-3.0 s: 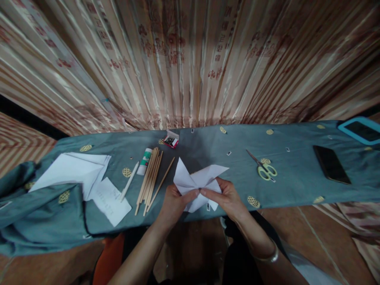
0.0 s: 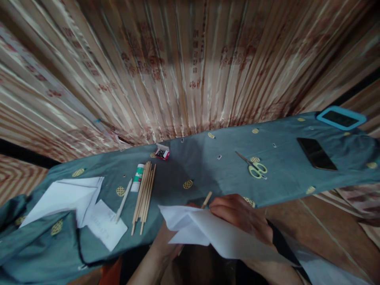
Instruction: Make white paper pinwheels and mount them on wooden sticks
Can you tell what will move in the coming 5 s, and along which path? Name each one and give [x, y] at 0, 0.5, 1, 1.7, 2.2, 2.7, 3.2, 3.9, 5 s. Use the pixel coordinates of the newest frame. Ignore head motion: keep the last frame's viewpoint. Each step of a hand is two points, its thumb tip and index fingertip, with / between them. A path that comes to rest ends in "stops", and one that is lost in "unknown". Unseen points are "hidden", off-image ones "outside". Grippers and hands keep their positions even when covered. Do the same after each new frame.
white paper pinwheel: [205, 227] [206, 224] [207, 223] [209, 219] [204, 191] [200, 200] [189, 220] [190, 222] [196, 222]
wooden stick: [193, 222] [196, 221] [197, 220] [193, 221] [191, 222] [188, 252] outside [187, 284] [196, 274]
left hand: [193, 224]/[193, 216] [199, 222]/[194, 216] [197, 218]/[195, 213] [198, 221]/[198, 216] [199, 211]/[198, 209] [199, 227]/[195, 221] [196, 264]/[193, 252] [193, 266]/[196, 270] [197, 257]/[204, 249]
right hand: [218, 228]/[210, 216] [214, 224]/[208, 213] [216, 222]/[212, 213] [219, 216]/[210, 213] [207, 193]/[207, 192] [204, 204]/[204, 199] [192, 226]/[191, 213] [190, 226]/[191, 214] [199, 216]/[200, 220]

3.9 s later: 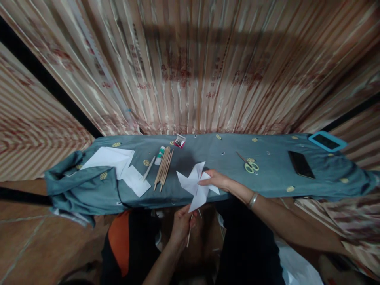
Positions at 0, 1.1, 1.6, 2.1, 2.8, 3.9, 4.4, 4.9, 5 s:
left hand: [198, 206]/[198, 213] [200, 205]/[204, 208] stops
right hand: [198, 185]/[198, 182] [203, 187]/[203, 188] [203, 186]/[202, 187] [204, 187]/[201, 186] [204, 187]/[201, 185] stops

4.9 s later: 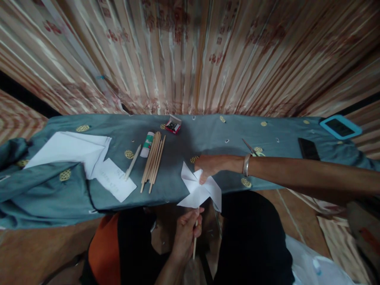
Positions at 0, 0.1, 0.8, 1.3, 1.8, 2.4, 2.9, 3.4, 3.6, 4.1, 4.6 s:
white paper pinwheel: [199, 185] [200, 184] [196, 164] [197, 114] [199, 119] [204, 123] [207, 122] [210, 123] [207, 124] [215, 132] [209, 126]
wooden stick: [197, 222] [197, 222] [195, 210] [197, 152] [195, 149] [198, 150] [202, 150] [202, 153] [200, 154] [203, 160] [200, 154]
left hand: [201, 210]/[204, 209] [200, 209]/[204, 209] [198, 197]/[201, 194] [200, 143]/[199, 144] [199, 149]/[196, 148] [201, 155]/[199, 154] [205, 157]/[203, 154] [205, 157]/[204, 155] [204, 157]/[201, 154] [207, 164]/[204, 160] [203, 160]/[200, 156]
right hand: [204, 183]/[199, 178] [204, 183]/[200, 178] [232, 138]/[229, 128] [199, 166]/[196, 170] [193, 161]/[189, 165] [237, 135]/[232, 135] [223, 139]/[219, 145] [207, 148]/[205, 157] [213, 147]/[212, 158] [245, 134]/[240, 134] [229, 142]/[226, 145]

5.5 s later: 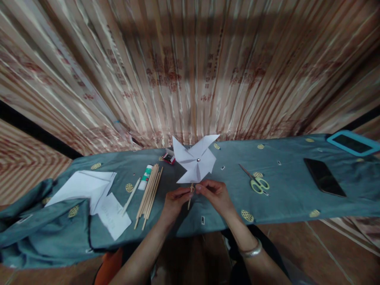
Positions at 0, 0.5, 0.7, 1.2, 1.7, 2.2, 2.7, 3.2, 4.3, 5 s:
right hand: [197, 185]/[198, 193] [216, 171]/[215, 167] [214, 173]/[213, 174] [204, 179]/[205, 185] [198, 191]/[197, 195] [219, 170]/[218, 170] [210, 177]/[209, 180] [199, 184]/[199, 188] [212, 177]/[213, 179] [203, 184]/[204, 190]

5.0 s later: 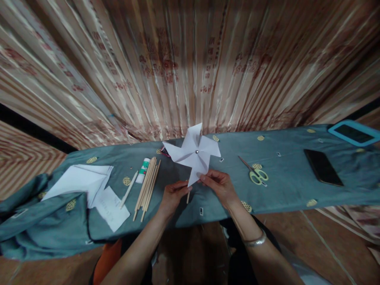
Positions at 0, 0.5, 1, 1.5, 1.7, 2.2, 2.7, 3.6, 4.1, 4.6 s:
right hand: [200, 176]/[202, 182] [209, 171]/[210, 181] [215, 166]/[215, 170] [207, 172]/[209, 180] [202, 174]/[205, 184] [197, 182]/[197, 190] [217, 165]/[214, 163] [200, 177]/[199, 182] [209, 175]/[207, 181] [227, 163]/[222, 165]

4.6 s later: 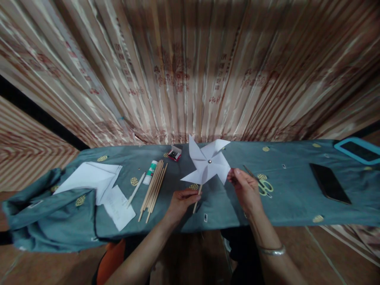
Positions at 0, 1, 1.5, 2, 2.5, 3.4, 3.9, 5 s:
white paper pinwheel: [210, 162] [207, 158] [205, 157] [204, 157] [203, 157] [208, 160] [203, 157] [204, 157]
right hand: [235, 171]/[229, 173] [204, 185]/[200, 191] [233, 170]/[230, 168] [223, 176]/[220, 178] [210, 182]/[208, 186] [234, 171]/[233, 170] [222, 177]/[220, 179] [229, 175]/[227, 177]

